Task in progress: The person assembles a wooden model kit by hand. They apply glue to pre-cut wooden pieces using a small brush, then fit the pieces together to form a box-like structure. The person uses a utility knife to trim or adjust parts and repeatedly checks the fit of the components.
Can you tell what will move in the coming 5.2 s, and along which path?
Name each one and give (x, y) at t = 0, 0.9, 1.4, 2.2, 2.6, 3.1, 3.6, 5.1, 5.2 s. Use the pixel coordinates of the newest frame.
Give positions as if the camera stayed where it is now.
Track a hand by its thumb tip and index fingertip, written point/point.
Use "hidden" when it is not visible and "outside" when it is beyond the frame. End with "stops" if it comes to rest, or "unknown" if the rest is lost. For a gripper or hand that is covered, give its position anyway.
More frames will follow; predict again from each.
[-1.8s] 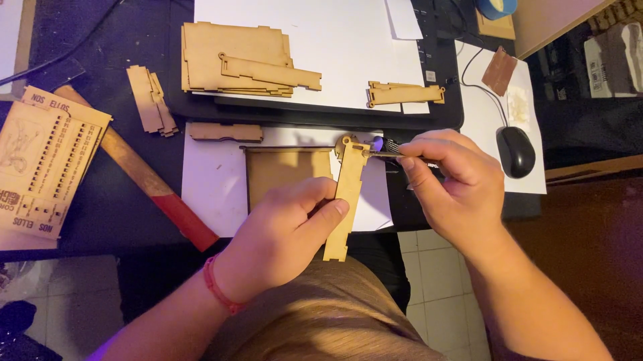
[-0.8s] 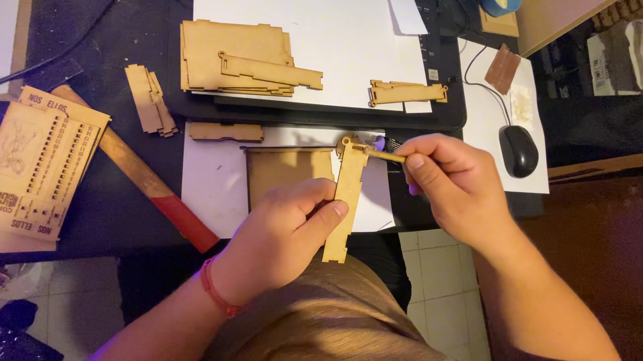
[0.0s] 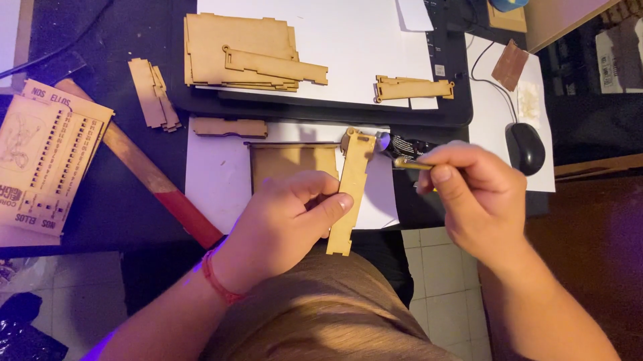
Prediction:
notched wooden side strip with ring tab: (351, 194) (357, 193) (357, 190) (359, 188) (360, 187) (361, 187) (361, 189) (356, 181) (356, 181)
thin wooden glue applicator stick: (419, 165) (393, 192) (394, 196) (392, 217) (387, 220) (389, 225) (386, 223) (386, 242) (384, 246)
left hand: (346, 198)/(318, 222) (348, 196)/(329, 224) (350, 195)/(335, 220) (349, 191)/(342, 219) (350, 192)/(345, 217) (350, 195)/(336, 219) (351, 194)/(342, 218) (349, 184)/(334, 211) (349, 184)/(336, 210)
right hand: (437, 170)/(424, 162) (410, 196)/(404, 191) (412, 202)/(404, 197) (405, 224)/(399, 216) (404, 225)/(396, 219) (409, 226)/(397, 221) (406, 222)/(390, 226) (408, 245)/(394, 239) (409, 248)/(395, 240)

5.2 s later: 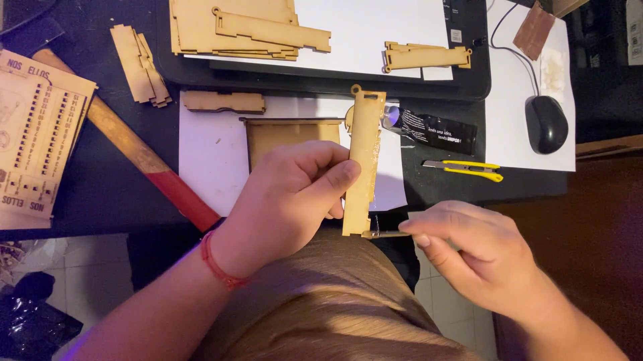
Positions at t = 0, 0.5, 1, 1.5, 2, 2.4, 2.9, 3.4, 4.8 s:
notched wooden side strip with ring tab: (363, 163) (365, 169) (367, 175) (369, 173) (373, 185) (375, 194) (379, 187) (388, 199) (399, 231)
thin wooden glue applicator stick: (393, 234) (405, 220) (396, 224) (402, 228) (412, 195) (428, 164) (407, 221) (446, 173) (446, 196)
left hand: (356, 167)/(341, 196) (357, 172)/(345, 201) (357, 173)/(341, 206) (360, 178)/(342, 208) (361, 187)/(347, 219) (363, 196)/(345, 228) (367, 193)/(332, 221) (376, 204)/(337, 232) (398, 223)/(391, 255)
right hand: (420, 236)/(405, 228) (430, 222)/(415, 216) (419, 230)/(407, 222) (432, 228)/(418, 221) (436, 201)/(422, 194) (452, 170)/(438, 163) (428, 214)/(414, 214) (462, 179)/(447, 174) (467, 203)/(466, 199)

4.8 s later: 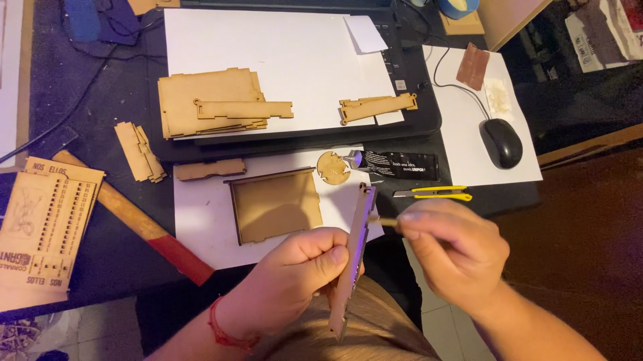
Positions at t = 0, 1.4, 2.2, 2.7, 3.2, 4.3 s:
notched wooden side strip with ring tab: (354, 258) (349, 231) (329, 211) (331, 211) (336, 213) (330, 208)
thin wooden glue applicator stick: (390, 222) (372, 270) (377, 260) (364, 271) (361, 256) (362, 267)
left hand: (351, 251)/(349, 280) (344, 227)/(346, 248) (323, 220)/(323, 233) (324, 216)/(327, 233) (329, 223)/(329, 239) (322, 211)/(325, 230)
right hand: (407, 225)/(406, 222) (389, 277)/(386, 274) (403, 259)/(394, 255) (395, 266)/(379, 266) (388, 254)/(373, 248) (385, 263)/(373, 260)

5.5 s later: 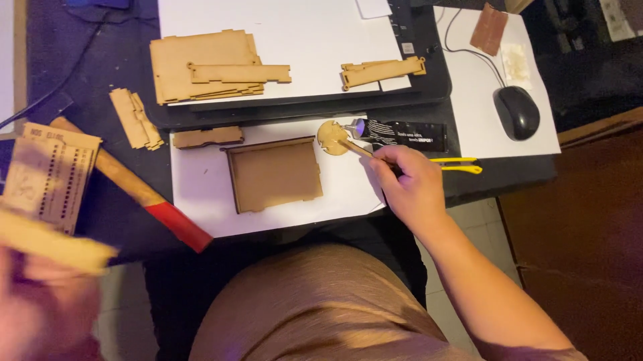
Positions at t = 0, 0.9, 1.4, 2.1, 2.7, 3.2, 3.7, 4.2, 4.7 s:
notched wooden side strip with ring tab: (45, 241) (215, 173) (280, 210) (286, 212) (281, 220) (285, 218) (287, 215) (290, 212) (294, 209)
left hand: outside (226, 193)/(226, 195) (284, 218)/(291, 217) (284, 221)/(301, 224) (234, 245)/(219, 242) (236, 227)/(227, 243) (239, 225)/(234, 236) (249, 223)/(251, 211) (261, 221)/(258, 200)
right hand: (377, 163)/(376, 162) (358, 187)/(353, 185) (318, 229)/(320, 225) (323, 217)/(324, 216) (334, 218)/(337, 222) (335, 218)/(338, 219) (336, 217)/(339, 216) (334, 216)/(338, 214) (335, 212)/(338, 210)

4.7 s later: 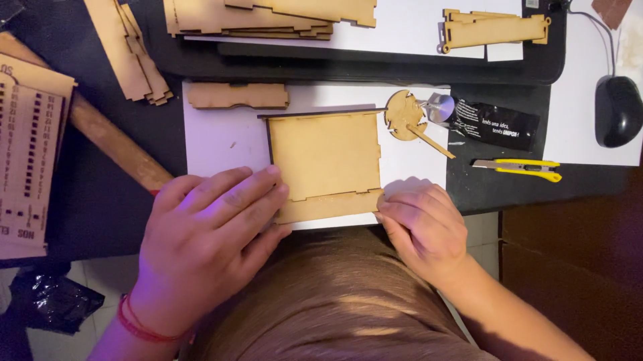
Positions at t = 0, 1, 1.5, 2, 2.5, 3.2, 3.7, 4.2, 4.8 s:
notched wooden side strip with ring tab: (330, 206) (331, 198) (327, 201) (323, 202) (327, 202) (326, 201) (311, 209) (329, 202) (354, 196)
partly assembled wooden box: (325, 153) (322, 147) (318, 153) (311, 158) (315, 158) (320, 167) (315, 175) (330, 168) (317, 218)
left hand: (288, 220)/(286, 193) (287, 211)/(288, 190) (285, 222)/(282, 191) (236, 198)/(251, 200) (256, 205)/(253, 209) (270, 210)/(272, 207) (279, 227)/(285, 184) (290, 203)/(333, 131) (339, 246)/(360, 186)
right hand: (379, 212)/(382, 210) (381, 203)/(387, 194) (379, 201)/(381, 195) (384, 195)/(390, 194) (382, 197)/(389, 194) (367, 199)/(377, 182) (332, 222)/(334, 186) (377, 219)/(401, 171) (360, 237)/(363, 204)

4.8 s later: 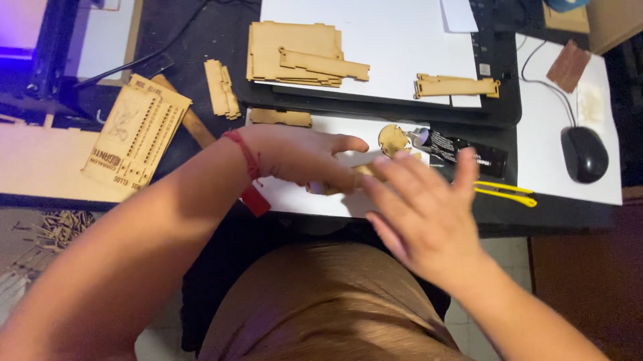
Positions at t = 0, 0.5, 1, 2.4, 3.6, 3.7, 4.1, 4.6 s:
notched wooden side strip with ring tab: (364, 170) (361, 161) (353, 163) (343, 170) (364, 161) (365, 160) (366, 161) (363, 156)
partly assembled wooden box: (337, 182) (342, 180) (360, 176) (341, 186) hidden hidden hidden hidden
left hand: (349, 188)/(370, 171) (337, 194)/(351, 139) (331, 186)/(340, 170) (329, 188)/(326, 154) (330, 192)/(332, 149) (331, 192)/(332, 150) (328, 185)/(333, 157) (327, 185)/(329, 151)
right hand: (369, 211)/(370, 176) (372, 202)/(354, 170) (365, 181)/(369, 149) (358, 167)/(342, 157) (360, 180)/(337, 156) (348, 188)/(330, 165) (344, 194)/(327, 167) (343, 193)/(323, 165)

